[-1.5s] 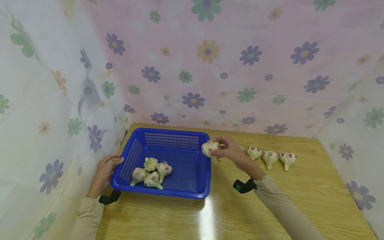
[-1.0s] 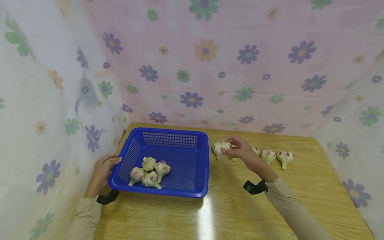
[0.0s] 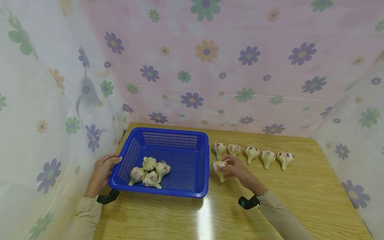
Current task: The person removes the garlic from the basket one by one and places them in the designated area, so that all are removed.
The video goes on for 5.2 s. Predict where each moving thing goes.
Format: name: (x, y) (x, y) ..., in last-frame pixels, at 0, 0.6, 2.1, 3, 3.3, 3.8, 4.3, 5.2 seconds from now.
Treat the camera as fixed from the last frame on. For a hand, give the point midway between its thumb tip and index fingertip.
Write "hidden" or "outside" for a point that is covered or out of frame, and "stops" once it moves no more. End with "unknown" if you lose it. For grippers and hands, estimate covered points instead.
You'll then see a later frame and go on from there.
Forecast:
white garlic bulb with purple marks: (162, 169) (162, 169) (162, 169) (162, 169) (162, 169) (162, 169) (162, 170) (174, 159)
right hand: (224, 165) (222, 170) (210, 156) (188, 149) (177, 150) (163, 158) (162, 169) (174, 158)

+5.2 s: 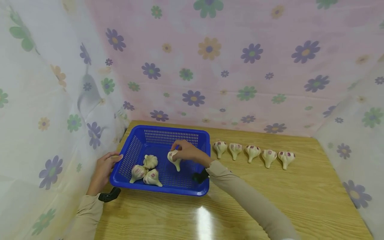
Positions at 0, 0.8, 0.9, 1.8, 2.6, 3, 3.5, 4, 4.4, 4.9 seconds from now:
white garlic bulb with purple marks: (175, 157) (194, 151) (195, 151) (215, 154) (231, 161) (237, 166) (240, 169) (240, 176) stops
right hand: (175, 156) (194, 150) (197, 150) (217, 153) (234, 159) (239, 163) (242, 166) (242, 173) (241, 174) (242, 168)

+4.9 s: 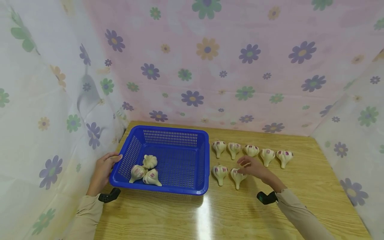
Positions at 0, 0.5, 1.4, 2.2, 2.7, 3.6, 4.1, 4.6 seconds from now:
right hand: (241, 167) (230, 157) (198, 149) (166, 154) (150, 160) (153, 164) (153, 166) (155, 167)

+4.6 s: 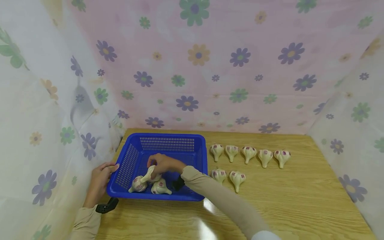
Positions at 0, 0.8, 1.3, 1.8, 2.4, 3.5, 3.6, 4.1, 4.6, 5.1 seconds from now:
white garlic bulb with purple marks: (153, 173) (178, 161) (208, 150) (232, 152) (250, 157) (263, 173) (263, 173) (259, 178) stops
right hand: (153, 174) (180, 162) (209, 151) (232, 152) (249, 159) (264, 175) (265, 176) (263, 179) (260, 176) (261, 176)

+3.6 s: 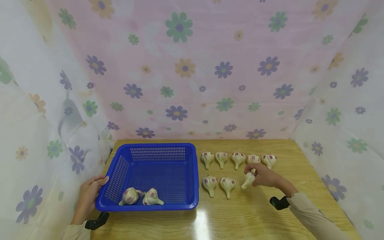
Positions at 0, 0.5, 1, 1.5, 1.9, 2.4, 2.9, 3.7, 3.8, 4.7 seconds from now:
right hand: (253, 180) (252, 183) (249, 181) (250, 181) (250, 180) (242, 173) (225, 166) (197, 163) (193, 163) (172, 168)

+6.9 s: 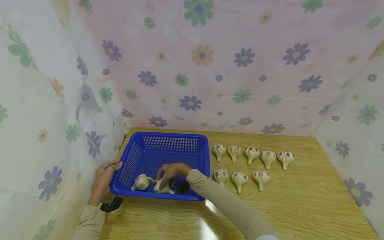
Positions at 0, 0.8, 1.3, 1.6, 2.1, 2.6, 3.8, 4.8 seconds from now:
white garlic bulb with purple marks: (163, 186) (174, 175) (180, 172) (183, 171) (189, 166) (202, 164) (228, 164) (253, 164)
right hand: (162, 186) (173, 175) (179, 171) (182, 170) (190, 165) (203, 163) (229, 162) (257, 161)

